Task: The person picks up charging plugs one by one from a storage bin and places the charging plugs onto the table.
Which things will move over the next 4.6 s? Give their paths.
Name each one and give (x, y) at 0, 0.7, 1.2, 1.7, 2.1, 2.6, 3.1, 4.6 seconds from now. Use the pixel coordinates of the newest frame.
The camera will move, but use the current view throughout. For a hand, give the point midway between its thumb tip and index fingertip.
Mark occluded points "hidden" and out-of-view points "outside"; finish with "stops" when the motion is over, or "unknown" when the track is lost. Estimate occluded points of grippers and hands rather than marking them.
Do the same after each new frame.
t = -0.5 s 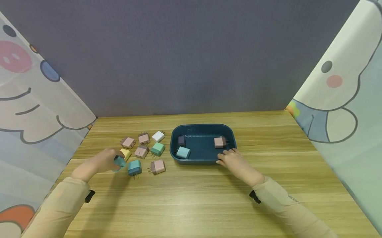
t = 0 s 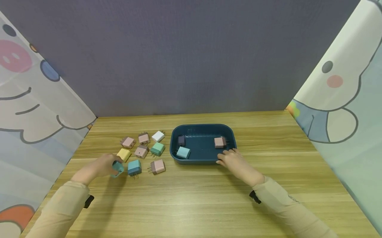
left hand: (116, 172) (115, 175) (115, 176) (115, 176) (115, 176) (116, 174) (118, 169) (156, 146)

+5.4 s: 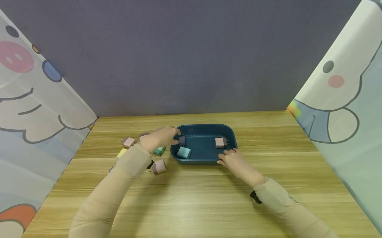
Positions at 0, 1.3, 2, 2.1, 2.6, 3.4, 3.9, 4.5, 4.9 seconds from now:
left hand: (178, 140) (206, 136) (219, 137) (220, 137) (226, 140) (225, 144) stops

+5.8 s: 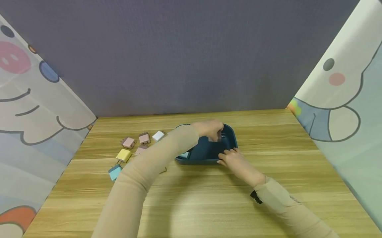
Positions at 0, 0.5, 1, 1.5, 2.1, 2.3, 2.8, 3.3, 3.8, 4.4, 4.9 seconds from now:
pink and brown charging plug: (215, 137) (212, 137) (207, 139) (201, 139) (190, 140) (187, 142) (179, 151) (173, 159) (170, 168) (167, 174) (165, 180)
left hand: (221, 138) (216, 140) (211, 142) (203, 139) (191, 142) (187, 144) (178, 153) (173, 162) (169, 171) (165, 178) (163, 183)

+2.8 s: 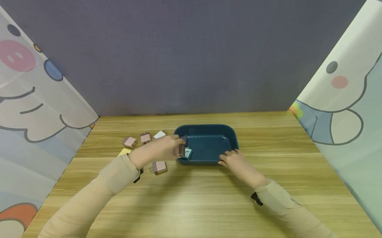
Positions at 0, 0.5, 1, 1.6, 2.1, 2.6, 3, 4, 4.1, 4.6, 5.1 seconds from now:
pink and brown charging plug: (180, 151) (175, 159) (171, 168) (168, 174) (166, 180) (164, 182) (163, 183) (162, 183) (162, 183) (159, 182) (159, 182)
left hand: (180, 153) (174, 162) (170, 171) (166, 178) (164, 183) (162, 185) (161, 186) (160, 186) (161, 186) (167, 176) (173, 166)

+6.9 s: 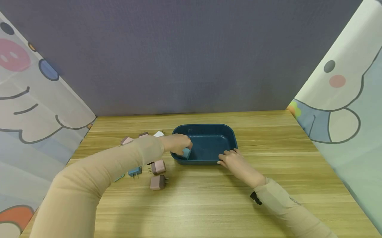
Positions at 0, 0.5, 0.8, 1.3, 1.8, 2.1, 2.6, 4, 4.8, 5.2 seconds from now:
light blue charging plug: (186, 153) (187, 154) (188, 153) (187, 155) (187, 155) (187, 155) (187, 153) (181, 147) (168, 149) (160, 152)
left hand: (186, 155) (189, 156) (188, 156) (187, 157) (187, 158) (187, 158) (187, 156) (179, 149) (165, 152) (158, 156)

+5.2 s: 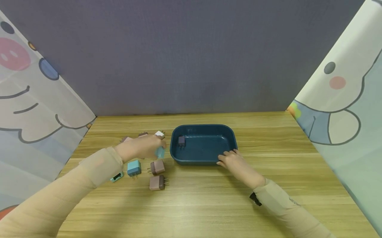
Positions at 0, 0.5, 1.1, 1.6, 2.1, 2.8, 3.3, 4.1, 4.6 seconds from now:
light blue charging plug: (160, 153) (151, 161) (145, 171) (140, 179) (138, 184) (136, 186) stops
left hand: (158, 156) (147, 166) (142, 176) (137, 184) (134, 190) (133, 192) (133, 193) (138, 183) (150, 166)

